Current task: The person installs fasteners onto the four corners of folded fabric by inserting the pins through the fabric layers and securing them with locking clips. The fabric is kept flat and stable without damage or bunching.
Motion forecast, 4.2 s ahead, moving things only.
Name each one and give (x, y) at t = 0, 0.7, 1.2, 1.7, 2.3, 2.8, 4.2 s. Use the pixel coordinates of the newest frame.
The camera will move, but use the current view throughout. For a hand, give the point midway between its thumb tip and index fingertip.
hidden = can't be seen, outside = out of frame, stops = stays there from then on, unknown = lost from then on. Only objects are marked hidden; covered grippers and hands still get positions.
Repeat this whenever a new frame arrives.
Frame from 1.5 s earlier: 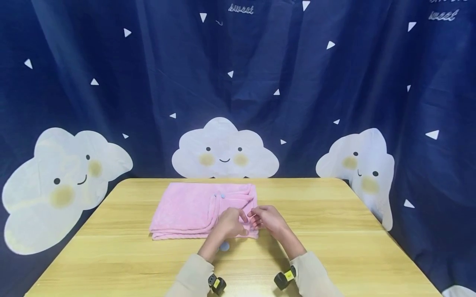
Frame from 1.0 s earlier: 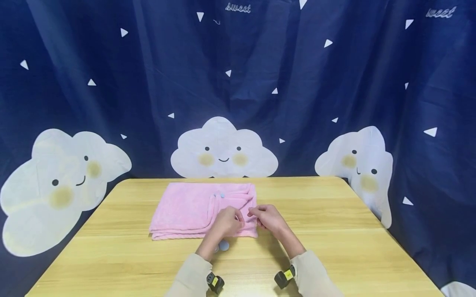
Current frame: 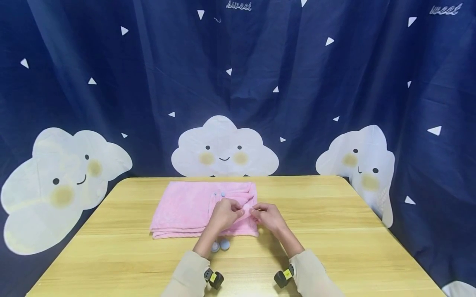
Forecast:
small blue fastener pin: hidden hidden hidden hidden (281, 226) (270, 215) (249, 217)
right hand: (249, 213) (254, 209) (272, 210) (276, 224) (281, 227) (267, 213) (247, 217)

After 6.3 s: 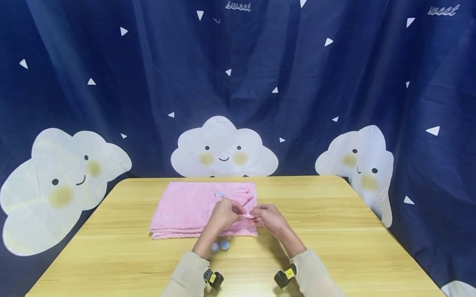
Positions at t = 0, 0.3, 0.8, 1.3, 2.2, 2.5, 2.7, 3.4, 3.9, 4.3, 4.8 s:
blue dome locking clip: (224, 245) (224, 245) (223, 246) (226, 241) (243, 205) (244, 205) (244, 205) (245, 205) (247, 207) (247, 207) (249, 212)
left hand: (242, 219) (233, 228) (224, 246) (227, 239) (243, 204) (242, 204) (242, 204) (244, 205) (246, 207) stops

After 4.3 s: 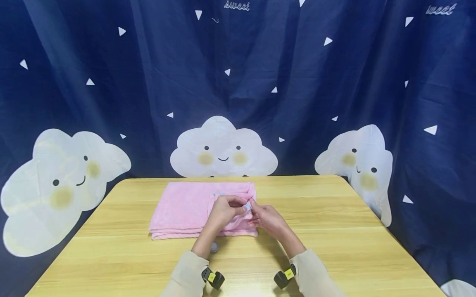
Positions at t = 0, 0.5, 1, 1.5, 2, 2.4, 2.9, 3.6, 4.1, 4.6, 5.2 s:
blue dome locking clip: (247, 207) (248, 211) (249, 211) (249, 212) (250, 211) (248, 208) (239, 200) (222, 192) stops
left hand: (245, 208) (245, 210) (244, 211) (245, 210) (246, 211) (241, 218) (234, 203) (221, 201) (224, 200) (243, 223) (236, 227)

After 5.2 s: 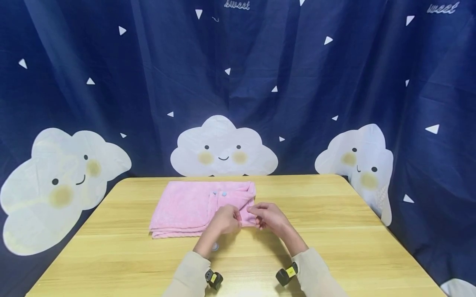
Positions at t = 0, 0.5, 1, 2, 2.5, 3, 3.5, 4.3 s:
small blue fastener pin: hidden hidden hidden (277, 227) (276, 228) (274, 225) (251, 218) (247, 216)
left hand: (236, 226) (236, 220) (241, 216) (239, 210) stops
right hand: (247, 212) (250, 218) (249, 213) (270, 213) (275, 228) (273, 225) (249, 218) (245, 218)

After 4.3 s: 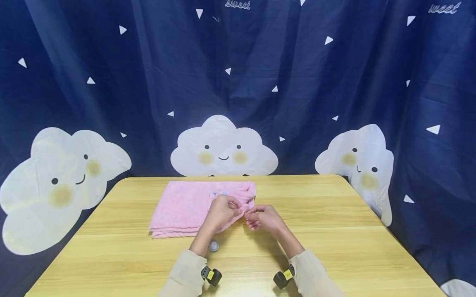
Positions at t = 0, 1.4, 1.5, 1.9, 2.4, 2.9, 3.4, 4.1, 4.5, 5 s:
blue dome locking clip: (213, 246) (213, 246) (213, 246) (213, 246) (213, 246) (213, 246) (213, 246) (221, 237) (234, 208) (241, 201)
left hand: (240, 212) (241, 216) (241, 217) (241, 218) (238, 217) (224, 233) (216, 242) (223, 235) (235, 211) (242, 198)

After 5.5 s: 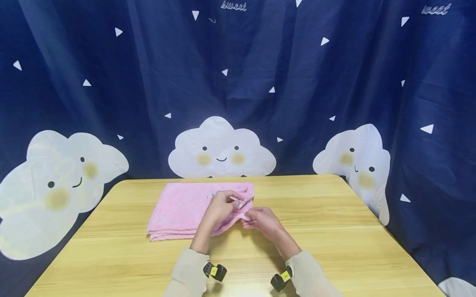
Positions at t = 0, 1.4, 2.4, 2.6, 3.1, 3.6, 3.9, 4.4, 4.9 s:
blue dome locking clip: (222, 196) (222, 196) (222, 196) (222, 196) (222, 196) (222, 196) (222, 196) (222, 196) (232, 201)
blue dome locking clip: (240, 204) (243, 207) (245, 214) (246, 215) (247, 220) (249, 224) (251, 229) stops
left hand: (239, 203) (241, 206) (241, 212) (241, 214) (242, 220) (247, 227) (244, 228) (220, 199) (227, 203)
right hand: (242, 217) (241, 216) (240, 213) (242, 215) (241, 219) (251, 221) stops

